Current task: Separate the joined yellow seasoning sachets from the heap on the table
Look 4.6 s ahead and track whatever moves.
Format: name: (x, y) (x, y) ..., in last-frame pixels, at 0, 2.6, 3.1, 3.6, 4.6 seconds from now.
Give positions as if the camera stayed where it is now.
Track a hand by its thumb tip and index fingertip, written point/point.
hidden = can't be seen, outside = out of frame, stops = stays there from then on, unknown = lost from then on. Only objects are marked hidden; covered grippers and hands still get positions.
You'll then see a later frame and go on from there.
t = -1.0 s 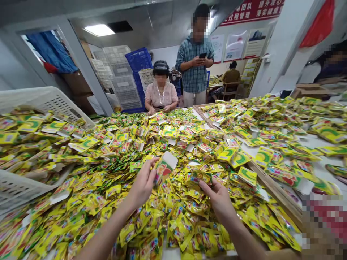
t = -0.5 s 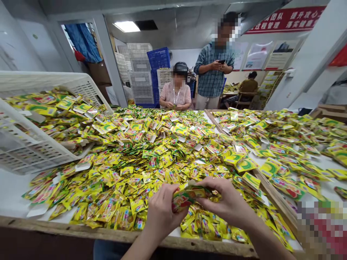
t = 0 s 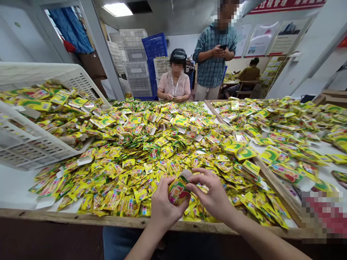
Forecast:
bunch of yellow and green sachets: hidden hidden (129, 152) (155, 156) (147, 170)
right hand: (188, 183)/(187, 183) (106, 162)/(109, 149) (124, 151)/(126, 150) (155, 154)/(152, 151) (149, 163)/(151, 164)

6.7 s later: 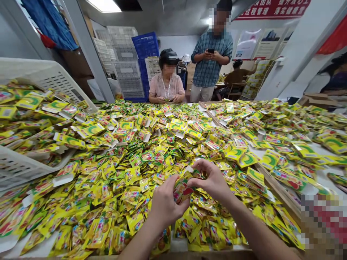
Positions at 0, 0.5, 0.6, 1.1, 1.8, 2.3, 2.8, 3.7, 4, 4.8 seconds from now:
bunch of yellow and green sachets: hidden hidden hidden hidden hidden (155, 162) (155, 164) (222, 158) (217, 160) (207, 177)
small yellow-green carton: hidden hidden hidden hidden hidden hidden hidden hidden (197, 131) (173, 173)
left hand: (185, 196)/(181, 177) (181, 197)/(179, 178) (184, 198)/(181, 178) (182, 183)/(180, 177) (160, 161)/(160, 154) (155, 164)/(155, 158) (159, 162)/(156, 159) (194, 146)/(195, 144) (195, 139)/(198, 141) (180, 179)/(169, 166)
right hand: (186, 178)/(192, 171) (186, 183)/(184, 180) (183, 194)/(183, 190) (187, 182)/(184, 181) (246, 143)/(250, 137) (166, 168)/(166, 162) (176, 161)/(173, 157) (222, 157)/(221, 158) (216, 162)/(213, 158) (203, 180)/(199, 177)

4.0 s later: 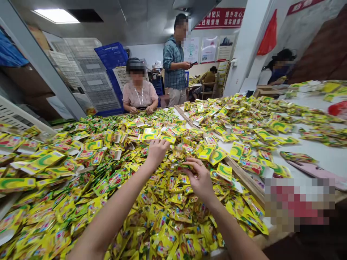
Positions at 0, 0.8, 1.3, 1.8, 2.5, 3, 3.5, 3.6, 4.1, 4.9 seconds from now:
bunch of yellow and green sachets: (184, 167) (167, 194) (153, 194) (145, 192) hidden hidden hidden hidden hidden hidden
small yellow-green carton: (166, 139) (140, 194) (140, 207) (136, 209) (142, 206) (149, 203) hidden hidden hidden hidden
bunch of yellow and green sachets: hidden hidden hidden hidden hidden hidden hidden hidden (118, 186) (126, 200)
left hand: (165, 148)/(169, 149) (147, 200)/(136, 186) (144, 207)/(135, 195) (141, 207)/(134, 195) (151, 210)/(141, 194) (160, 214)/(150, 196) (124, 183)/(118, 173) (126, 186)/(122, 177) (118, 191)/(121, 184) (124, 190)/(125, 192)
right hand: (184, 170)/(181, 166) (164, 198)/(158, 196) (149, 198)/(148, 194) (140, 196)/(143, 190) (142, 208)/(145, 203) (150, 206)/(153, 206) unknown

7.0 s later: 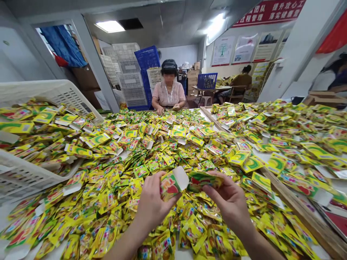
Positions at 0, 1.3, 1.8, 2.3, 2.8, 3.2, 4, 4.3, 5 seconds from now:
bunch of yellow and green sachets: (204, 181) (182, 189) hidden hidden hidden hidden hidden hidden hidden
small yellow-green carton: (173, 183) (175, 200) (180, 200) (181, 196) (312, 144) hidden hidden hidden hidden
bunch of yellow and green sachets: hidden hidden hidden hidden hidden hidden (198, 185) (240, 173) (241, 173)
left hand: (179, 191)/(166, 174) (187, 203)/(173, 191) (183, 200)/(175, 189) (183, 197)/(177, 194) (172, 181)/(170, 173) (172, 166)/(172, 162) (198, 181)/(190, 181) (207, 161)/(209, 164) unknown
right hand: (203, 185)/(203, 176) (186, 190)/(184, 188) (179, 201)/(182, 205) (191, 199)/(190, 188) (296, 154)/(328, 149) (185, 156)/(184, 153) (201, 178)/(198, 184) (241, 174)/(239, 174) (247, 174)/(246, 176)

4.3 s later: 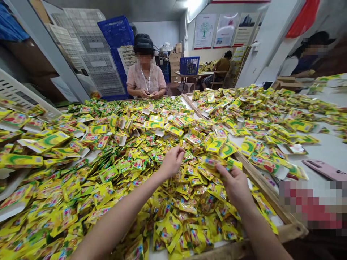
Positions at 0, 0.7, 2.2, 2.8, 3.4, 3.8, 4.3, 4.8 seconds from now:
bunch of yellow and green sachets: (215, 164) (216, 163) (161, 185) hidden hidden hidden hidden hidden
small yellow-green carton: hidden hidden (156, 204) (157, 196) (205, 180) hidden hidden hidden
bunch of yellow and green sachets: hidden hidden hidden hidden hidden hidden (166, 157) (153, 199)
right hand: (216, 165)/(215, 164) (222, 164)/(221, 164) (163, 190)/(166, 188) (159, 195)/(160, 195) (190, 189)/(187, 188) (203, 146)/(199, 145) (166, 159)/(164, 162) (174, 194)/(166, 193)

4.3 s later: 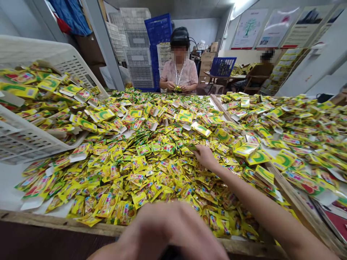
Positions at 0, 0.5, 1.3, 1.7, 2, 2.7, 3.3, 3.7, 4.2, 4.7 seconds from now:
bunch of yellow and green sachets: (191, 148) (184, 176) (183, 176) (191, 177) (210, 170) (212, 165) (215, 161) (223, 156) (205, 175) hidden
small yellow-green carton: hidden hidden hidden hidden hidden (183, 117) (178, 132) (196, 173) (186, 182) (180, 177)
left hand: (177, 231)/(182, 205) (185, 167)/(187, 168) (188, 172)/(188, 175) (193, 170)/(186, 171) (201, 156)/(200, 162) (187, 123)/(182, 119) (172, 128)/(173, 124) (197, 188)/(187, 160) (189, 186)/(181, 172) (185, 183)/(174, 171)
right hand: (192, 150)/(189, 152) (203, 177)/(197, 174) (192, 175)/(186, 168) (201, 169)/(195, 171) (213, 169)/(208, 166) (215, 161)/(210, 162) (218, 160)/(216, 160) (229, 157)/(228, 159) (201, 177)/(196, 173) (187, 169)/(191, 167)

